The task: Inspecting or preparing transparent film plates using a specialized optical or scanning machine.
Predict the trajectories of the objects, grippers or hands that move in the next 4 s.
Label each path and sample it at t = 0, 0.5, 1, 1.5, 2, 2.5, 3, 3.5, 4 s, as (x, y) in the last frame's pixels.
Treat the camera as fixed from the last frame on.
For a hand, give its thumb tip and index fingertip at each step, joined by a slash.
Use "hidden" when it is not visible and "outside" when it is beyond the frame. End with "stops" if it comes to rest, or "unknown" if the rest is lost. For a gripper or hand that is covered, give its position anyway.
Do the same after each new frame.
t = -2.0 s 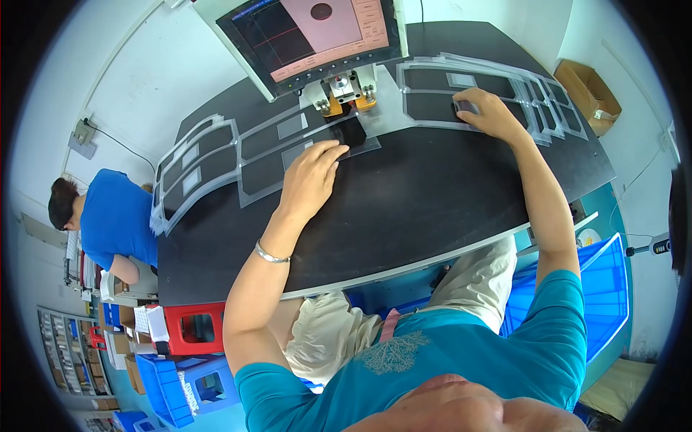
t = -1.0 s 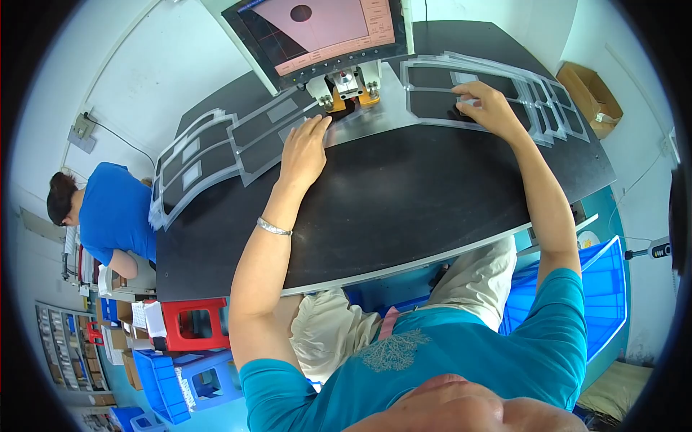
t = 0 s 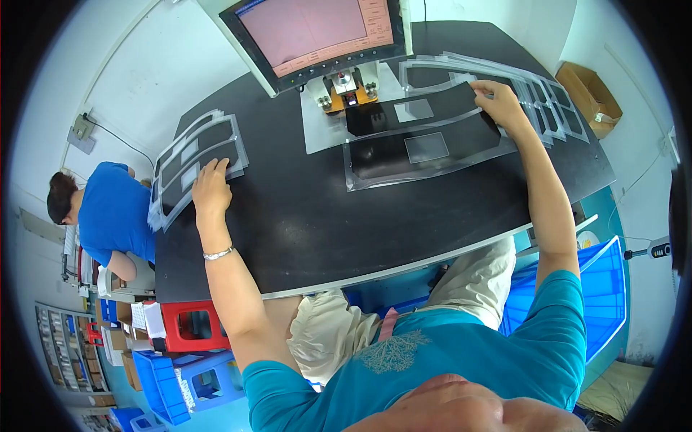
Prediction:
black film sheet with clear border: (422, 129) (420, 127) (418, 111) (419, 110) (421, 91) (420, 91) (473, 92) stops
black film sheet with clear border: (190, 161) (190, 158) (194, 162) (224, 157) (254, 160) (257, 163) (297, 156) (300, 152) (298, 142)
left hand: (217, 182)/(222, 157) (210, 164)/(206, 160) (221, 179)/(217, 169) (265, 145)/(270, 133) (300, 161)/(312, 142) (302, 164)/(315, 143) (334, 176)/(360, 156) (338, 177)/(361, 157) (355, 156)/(362, 139)
right hand: (478, 97)/(473, 83) (474, 101)/(468, 85) (472, 94)/(472, 77) (471, 95)/(471, 78) (471, 86)/(478, 67) (467, 88)/(476, 71) (511, 90)/(516, 70) (474, 96)/(473, 77) (464, 108)/(461, 91)

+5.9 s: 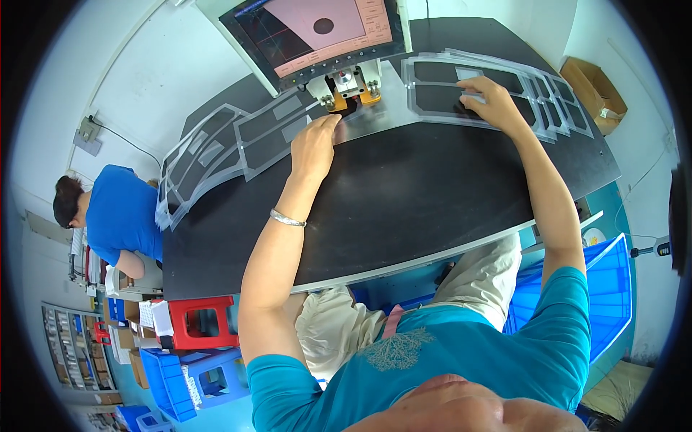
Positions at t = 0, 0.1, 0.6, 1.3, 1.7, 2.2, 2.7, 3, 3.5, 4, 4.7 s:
black film sheet with clear border: (289, 124) (286, 127) (346, 153) (423, 124) (422, 124) (425, 108) (421, 106) (420, 106) (421, 86) (421, 88) (463, 88)
black film sheet with clear border: (205, 150) (205, 150) (205, 150) (238, 154) (238, 152) (255, 150) (258, 152) (257, 152) (256, 150) (265, 153) (301, 152)
left hand: (326, 131)/(336, 116) (325, 130)/(334, 116) (408, 197)/(418, 179) (249, 182)/(270, 151) (266, 156)/(268, 140) (292, 154)/(302, 135) (292, 162)/(302, 140) (300, 157)/(310, 135) (300, 159)/(314, 138) (310, 160)/(324, 140) (345, 172)/(367, 151)
right hand: (463, 99)/(459, 82) (450, 101)/(445, 88) (431, 115)/(429, 100) (486, 99)/(474, 87) (483, 101)/(472, 89) (477, 94)/(478, 74) (471, 90)/(473, 73) (470, 93)/(471, 74) (471, 83)/(477, 63) (472, 86)/(475, 63) (480, 91)/(477, 71)

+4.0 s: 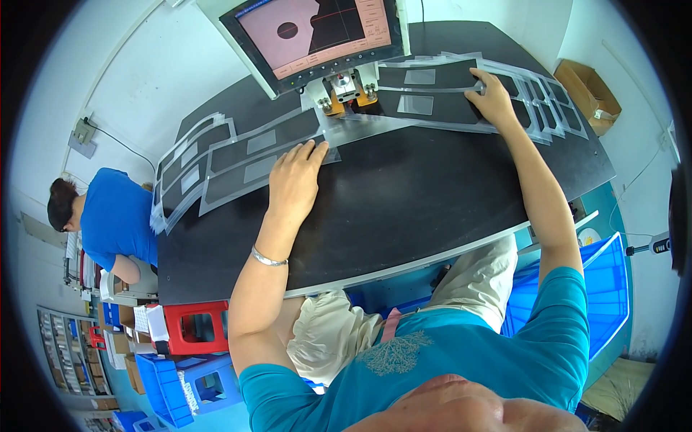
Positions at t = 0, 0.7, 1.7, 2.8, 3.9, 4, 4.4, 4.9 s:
black film sheet with clear border: (418, 91) (461, 91) (458, 85) stops
black film sheet with clear border: (262, 156) (299, 154) (294, 142) (284, 128) (398, 143) (416, 132) (420, 126) (420, 124)
left hand: (307, 163)/(321, 143) (342, 175)/(365, 153) (359, 152)/(359, 129) (318, 142)/(334, 121) (380, 185)/(387, 158) (313, 155)/(316, 129) (224, 180)/(228, 159) (201, 153)/(198, 148)
right hand: (468, 89)/(471, 66) (476, 94)/(473, 74) (456, 114)/(453, 93) unknown

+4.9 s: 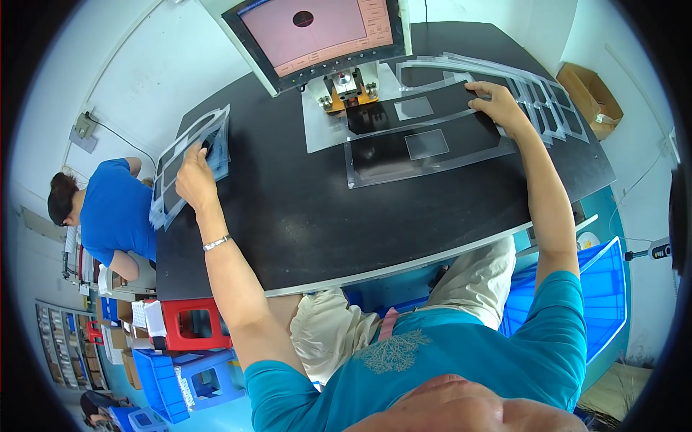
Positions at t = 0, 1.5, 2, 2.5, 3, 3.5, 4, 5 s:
black film sheet with clear border: (421, 125) (421, 91) (421, 92) (461, 89) (461, 90) (471, 92) (471, 91) (489, 91)
black film sheet with clear border: (188, 158) (195, 162) (218, 160) (300, 159) (302, 154) (299, 149) (295, 142) (286, 124)
left hand: (202, 149)/(199, 144) (220, 145)/(217, 138) (267, 139)/(274, 129) (360, 181)/(378, 167) (365, 175)/(377, 161) (364, 172)/(373, 152) (355, 151)/(363, 128) (324, 138)/(339, 118)
right hand: (472, 102)/(468, 85) (473, 84)/(478, 66) (470, 90)/(477, 71) (513, 91)/(520, 74) (471, 92)/(472, 72) (458, 121)/(455, 99) (453, 114)/(452, 93) (461, 103)/(461, 94)

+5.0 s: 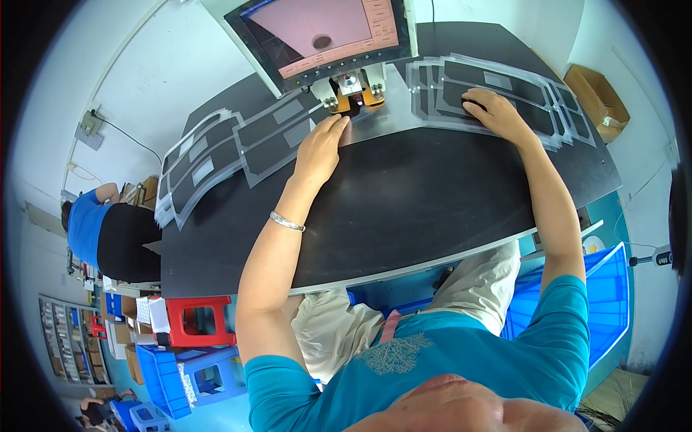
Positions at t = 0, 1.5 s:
black film sheet with clear border: (291, 125) (304, 131)
left hand: (329, 138)/(344, 118) (334, 146)/(353, 129)
right hand: (467, 104)/(467, 95) (439, 113)/(432, 109)

